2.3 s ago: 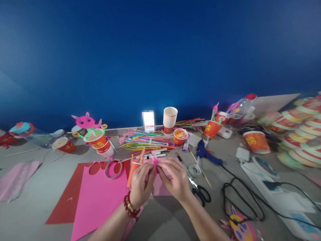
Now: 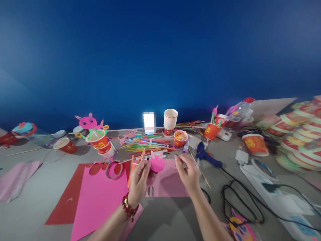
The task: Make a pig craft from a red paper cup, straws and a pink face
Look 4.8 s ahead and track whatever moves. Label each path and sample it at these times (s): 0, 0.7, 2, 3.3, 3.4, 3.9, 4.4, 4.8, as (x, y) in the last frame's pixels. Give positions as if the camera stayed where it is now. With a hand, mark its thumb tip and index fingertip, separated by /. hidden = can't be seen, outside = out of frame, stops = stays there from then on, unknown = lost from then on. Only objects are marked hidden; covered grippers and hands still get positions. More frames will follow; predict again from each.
pink paper pig face: (157, 163) (159, 163) (167, 157) (163, 157) (162, 158) (163, 160) (162, 161) (162, 156)
red paper cup with orange straws: (132, 176) (132, 176) (157, 199) (159, 200) (160, 198) (160, 200) (156, 201) (157, 200)
left hand: (150, 163)/(152, 171) (162, 173)/(164, 184) (156, 191)/(154, 171) (160, 195)/(153, 168) (160, 195)/(152, 168) (158, 168)/(159, 164) (159, 167)/(162, 165) (160, 166)/(161, 166)
right hand: (176, 157)/(178, 167) (164, 164)/(165, 167) (171, 155)/(173, 162) (167, 157)/(169, 161) (167, 157)/(168, 161) (166, 157)/(166, 162) (167, 158)/(170, 163) (167, 156)/(168, 161)

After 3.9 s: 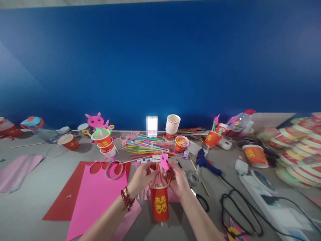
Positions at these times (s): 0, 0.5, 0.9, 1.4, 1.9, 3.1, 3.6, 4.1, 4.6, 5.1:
red paper cup with orange straws: (160, 202) (157, 201) (157, 201) (159, 205) (159, 212) (162, 217) (162, 220) stops
left hand: (159, 170)/(160, 168) (160, 170)/(163, 168) (161, 169)/(162, 169) (162, 169)/(162, 173) (165, 175)/(164, 180) (168, 178)/(169, 180) (168, 181)/(169, 180) (168, 180)/(167, 180) (170, 180)/(166, 180) (164, 183)/(165, 181)

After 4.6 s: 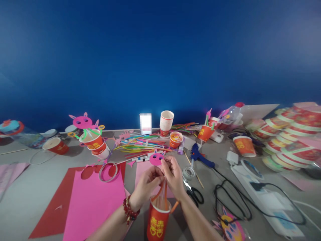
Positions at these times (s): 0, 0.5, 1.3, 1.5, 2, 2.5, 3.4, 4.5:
pink paper pig face: (156, 159) (156, 160) (162, 155) (161, 160) (157, 162) stops
red paper cup with orange straws: (159, 222) (157, 222) (158, 212) (156, 208) (158, 204) stops
left hand: (165, 177)/(161, 178) (160, 180)/(161, 178) (164, 174)/(163, 178) (161, 170)/(161, 173) (158, 170)/(160, 167) (155, 170)/(158, 166) (153, 168)/(157, 165) (157, 167)/(159, 165)
right hand: (162, 161)/(162, 163) (161, 161)/(161, 164) (167, 156)/(167, 159) (166, 157)/(167, 162) (163, 159)/(165, 165) (162, 159)/(164, 165) stops

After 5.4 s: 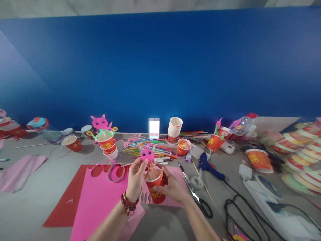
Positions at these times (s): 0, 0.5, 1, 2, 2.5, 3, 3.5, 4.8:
pink paper pig face: (147, 155) (149, 156) (148, 161) (154, 158) (153, 160) (155, 159) (156, 157) (167, 146)
red paper cup with orange straws: (156, 187) (156, 188) (156, 194) (157, 194) (158, 193) (157, 193) (157, 191) (171, 173)
left hand: (149, 160)/(149, 158) (153, 160)/(154, 155) (153, 161)/(155, 161) (160, 166)/(159, 164) (159, 165)/(160, 167) (160, 164)/(162, 162) (159, 162)/(162, 158) (167, 174)/(165, 159)
right hand: (153, 189)/(155, 162) (154, 189)/(154, 165) (155, 197)/(153, 167) (158, 197)/(156, 168) (158, 196)/(158, 167) (158, 196)/(159, 167) (158, 195)/(159, 166) (164, 175)/(175, 160)

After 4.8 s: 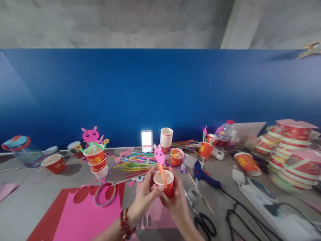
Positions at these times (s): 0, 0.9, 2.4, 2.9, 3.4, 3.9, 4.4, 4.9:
pink paper pig face: (160, 155) (150, 151) (155, 173) (152, 171) (150, 169) stops
red paper cup with orange straws: (165, 184) (146, 194) (147, 230) (146, 225) (145, 221) stops
blue hot glue gun: (203, 175) (203, 175) (206, 166) (209, 157) (177, 174) (177, 178) stops
left hand: (161, 183)/(159, 169) (139, 174)/(160, 179) (141, 209)/(157, 192) (140, 202)/(156, 189) (139, 199)/(154, 190) (139, 200)/(153, 185) stops
right hand: (159, 188)/(169, 170) (154, 207)/(155, 187) (204, 170)/(203, 170) (199, 160)/(197, 165) (170, 179)/(173, 182) (172, 181)/(169, 177) (172, 181)/(168, 178) (171, 181)/(168, 180)

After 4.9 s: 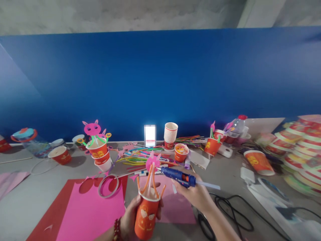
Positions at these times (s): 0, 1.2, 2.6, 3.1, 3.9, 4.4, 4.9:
pink paper pig face: (153, 163) (153, 164) (147, 161) (145, 160) (156, 159) stops
red paper cup with orange straws: (147, 216) (147, 215) (133, 209) (145, 196) (153, 197) stops
blue hot glue gun: (179, 177) (182, 177) (206, 169) stops
left hand: (141, 194)/(157, 182) (142, 194)/(156, 180) (136, 184)/(156, 184) (140, 190)/(139, 173) (155, 202)/(153, 179) (156, 201)/(156, 181) (157, 202)/(155, 181)
right hand: (175, 178)/(171, 176) (176, 180)/(175, 179) (214, 171)/(211, 160) (165, 172)/(165, 169) (158, 187)/(158, 175) (154, 192)/(157, 175) (153, 193)/(157, 175)

